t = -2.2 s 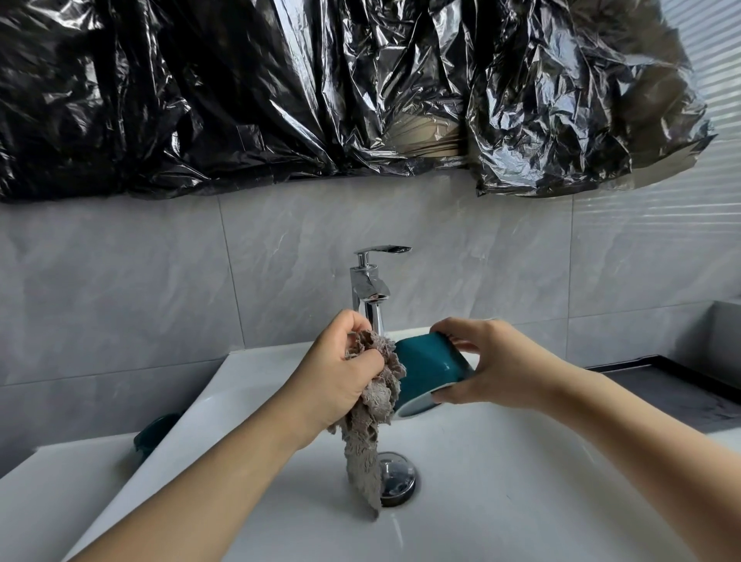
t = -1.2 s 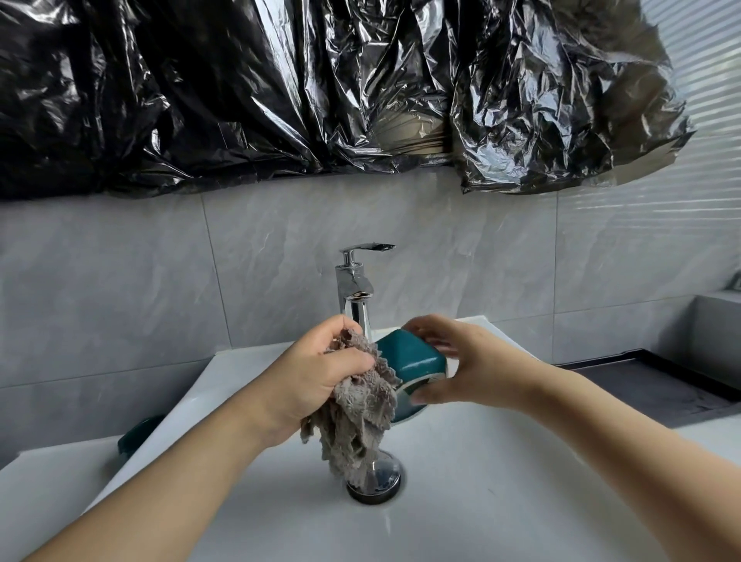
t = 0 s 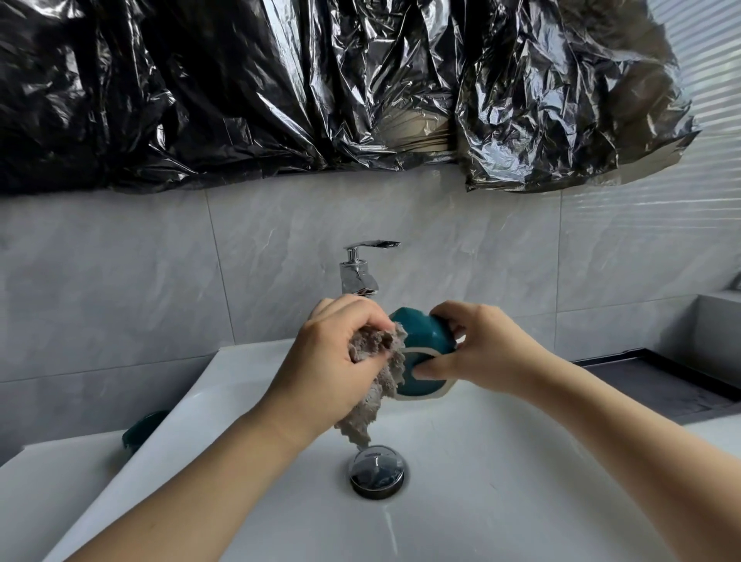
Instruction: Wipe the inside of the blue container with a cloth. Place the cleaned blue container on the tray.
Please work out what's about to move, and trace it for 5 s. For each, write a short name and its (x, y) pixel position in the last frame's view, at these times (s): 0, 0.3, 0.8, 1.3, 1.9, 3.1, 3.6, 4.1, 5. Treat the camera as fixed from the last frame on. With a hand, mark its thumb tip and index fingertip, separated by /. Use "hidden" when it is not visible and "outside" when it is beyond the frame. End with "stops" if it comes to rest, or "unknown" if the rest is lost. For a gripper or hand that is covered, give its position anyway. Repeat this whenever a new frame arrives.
teal faceted ceramic container: (421, 352) (424, 348) (496, 366) (488, 405) (504, 389) (506, 405) (514, 400) outside (652, 435)
gray-brown cloth: (372, 378) (367, 394) (414, 436) (410, 455) (435, 424) (481, 442) (465, 501) outside outside
left hand: (385, 350)/(391, 330) (391, 367)/(388, 309) (454, 388)/(469, 321) (464, 413)/(509, 379) (461, 374)/(460, 353) (488, 383)/(513, 359) (530, 487)/(558, 466) unknown
right hand: (413, 373)/(422, 333) (422, 367)/(430, 325) (540, 490)/(522, 296) outside/(525, 319) (523, 505)/(563, 332) (512, 533)/(510, 339) (559, 542)/(568, 333) unknown

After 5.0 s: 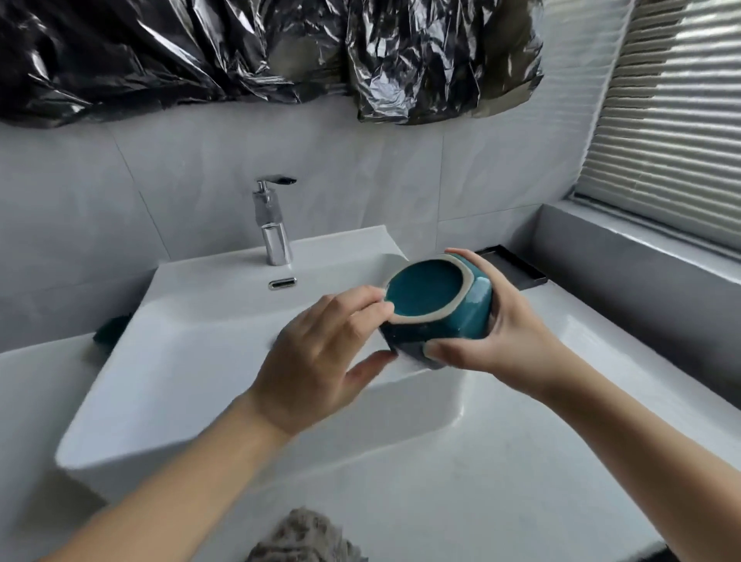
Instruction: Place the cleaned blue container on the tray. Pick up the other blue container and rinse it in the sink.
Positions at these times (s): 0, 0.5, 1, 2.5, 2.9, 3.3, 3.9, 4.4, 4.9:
teal faceted ceramic container: (438, 307) (444, 228) (484, 258) (447, 278) (458, 275) stops
teal faceted ceramic container: (112, 333) (112, 333) (112, 333) (112, 333) (112, 333) (112, 333) (112, 333) (122, 331) (118, 347)
left hand: (393, 344)/(384, 299) (396, 166)/(392, 123) (491, 188)/(471, 169) (436, 224)/(432, 222) (364, 253)/(364, 250) (194, 301)/(204, 297) outside/(16, 301) (78, 324)/(82, 330) (80, 339)/(52, 342)
right hand: (431, 351)/(437, 263) (437, 110)/(469, 98) (524, 185)/(530, 178) (474, 220)/(471, 216) (414, 237)/(411, 228) (263, 275)/(264, 263) (96, 287)/(98, 283) (104, 313)/(132, 306) (99, 327)/(126, 318)

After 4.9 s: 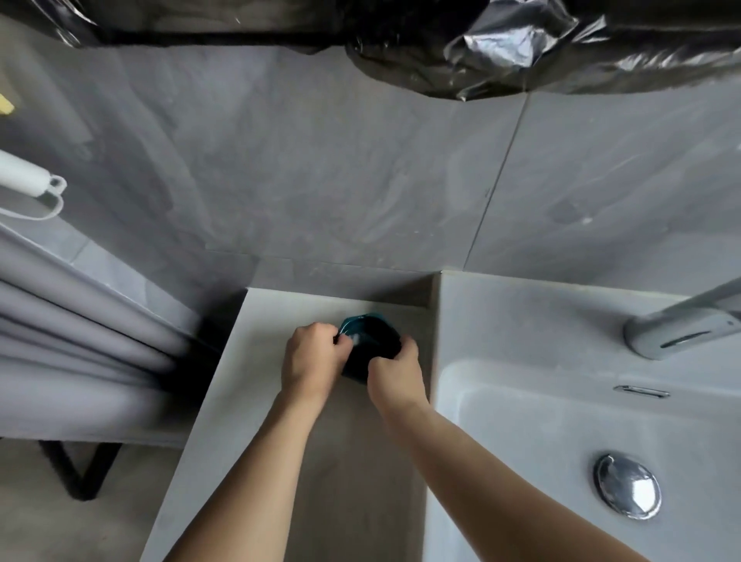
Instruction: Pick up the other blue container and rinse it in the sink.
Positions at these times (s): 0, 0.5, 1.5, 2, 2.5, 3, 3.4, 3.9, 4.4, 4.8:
teal faceted ceramic container: (368, 346) (469, 447) outside (731, 450) (727, 450) (708, 436) (681, 431) (675, 456) (670, 483) (691, 481)
left hand: (340, 341)/(322, 355) (428, 433)/(392, 478) outside outside outside (735, 451)/(715, 463) (726, 443)/(681, 379) (719, 448)/(715, 384) outside/(696, 449) outside/(735, 477)
right hand: (380, 370)/(392, 335) (536, 458)/(521, 420) outside outside outside outside outside/(730, 452) outside/(729, 514) outside/(734, 545) (733, 552)/outside

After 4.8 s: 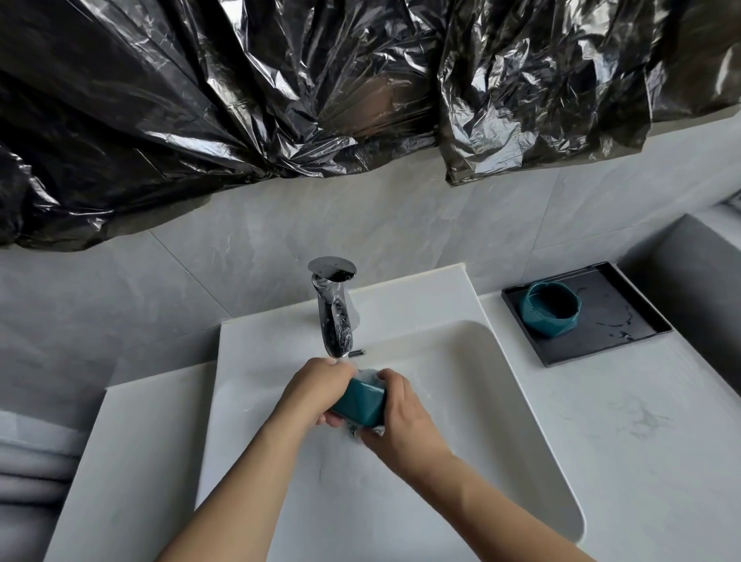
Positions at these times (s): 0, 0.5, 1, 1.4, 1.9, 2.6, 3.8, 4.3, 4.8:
left hand: (350, 371)/(352, 384) (346, 394)/(366, 364) (345, 406)/(349, 376) (349, 418)/(353, 379) (347, 419)/(347, 375) (351, 423)/(347, 380) (345, 417)/(342, 392) (347, 396)/(355, 398) (314, 341)/(305, 307)
right hand: (362, 428)/(374, 377) (369, 414)/(385, 391) (368, 413)/(378, 379) (363, 415)/(366, 376) (368, 412)/(367, 380) (373, 420)/(374, 382) (365, 396)/(368, 369) (368, 368)/(371, 360) (361, 383)/(355, 374)

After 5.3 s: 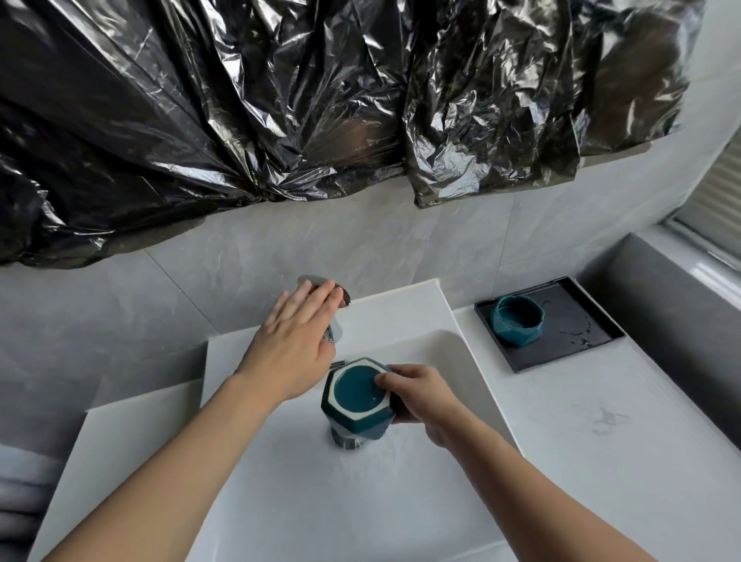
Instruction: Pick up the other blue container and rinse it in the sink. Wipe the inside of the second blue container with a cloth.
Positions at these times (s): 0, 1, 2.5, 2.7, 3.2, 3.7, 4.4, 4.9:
teal faceted ceramic container: (359, 397) (328, 465) (357, 487) (349, 480) (362, 405) (356, 411) (372, 395) (379, 392)
gray-brown cloth: hidden outside outside (306, 525) (345, 412) (350, 415) (355, 418) (365, 414)
left hand: (325, 336)/(337, 286) (310, 496)/(317, 444) outside (296, 494)/(258, 497) (337, 403)/(338, 393) (341, 403)/(348, 386) (335, 407)/(351, 391) (352, 423)/(367, 414)
right hand: (378, 379)/(373, 379) (345, 504)/(342, 432) (361, 488)/(371, 473) (355, 456)/(354, 459) (365, 383)/(362, 387) (357, 389)/(355, 396) (378, 381)/(371, 385) (374, 374)/(379, 377)

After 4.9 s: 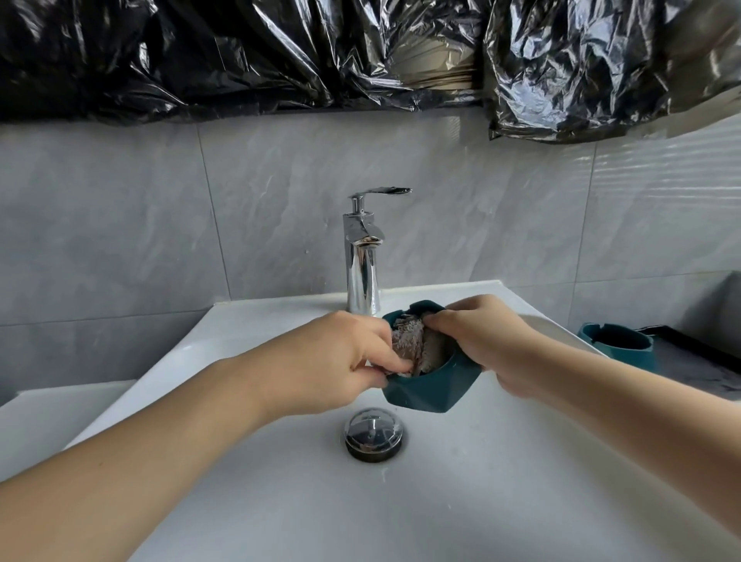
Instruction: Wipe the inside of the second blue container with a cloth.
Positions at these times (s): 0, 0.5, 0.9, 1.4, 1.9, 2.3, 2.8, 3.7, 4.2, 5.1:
teal faceted ceramic container: (430, 359) (427, 359) (425, 361) (420, 355) (421, 348) (428, 332) (427, 349) (424, 352) (406, 337) (433, 373)
gray-brown cloth: (415, 344) (414, 349) (411, 344) (412, 340) (411, 337) (425, 321) (411, 339) (409, 339) (382, 320) (410, 353)
left hand: (389, 375)/(415, 365) (413, 398)/(425, 392) (401, 378)/(408, 370) (404, 361)/(407, 360) (407, 377)/(424, 344) (440, 368)/(425, 368) (417, 383)/(419, 367) (421, 384)/(426, 365) (386, 367)/(416, 326) (415, 394)/(435, 366)
right hand: (426, 320)/(431, 337) (419, 317)/(425, 338) (420, 327)/(425, 341) (415, 313)/(422, 335) (424, 308)/(429, 334) (439, 297)/(454, 322) (427, 318)/(428, 339) (421, 332)/(425, 354) (448, 367)/(417, 330) (451, 368)/(432, 321)

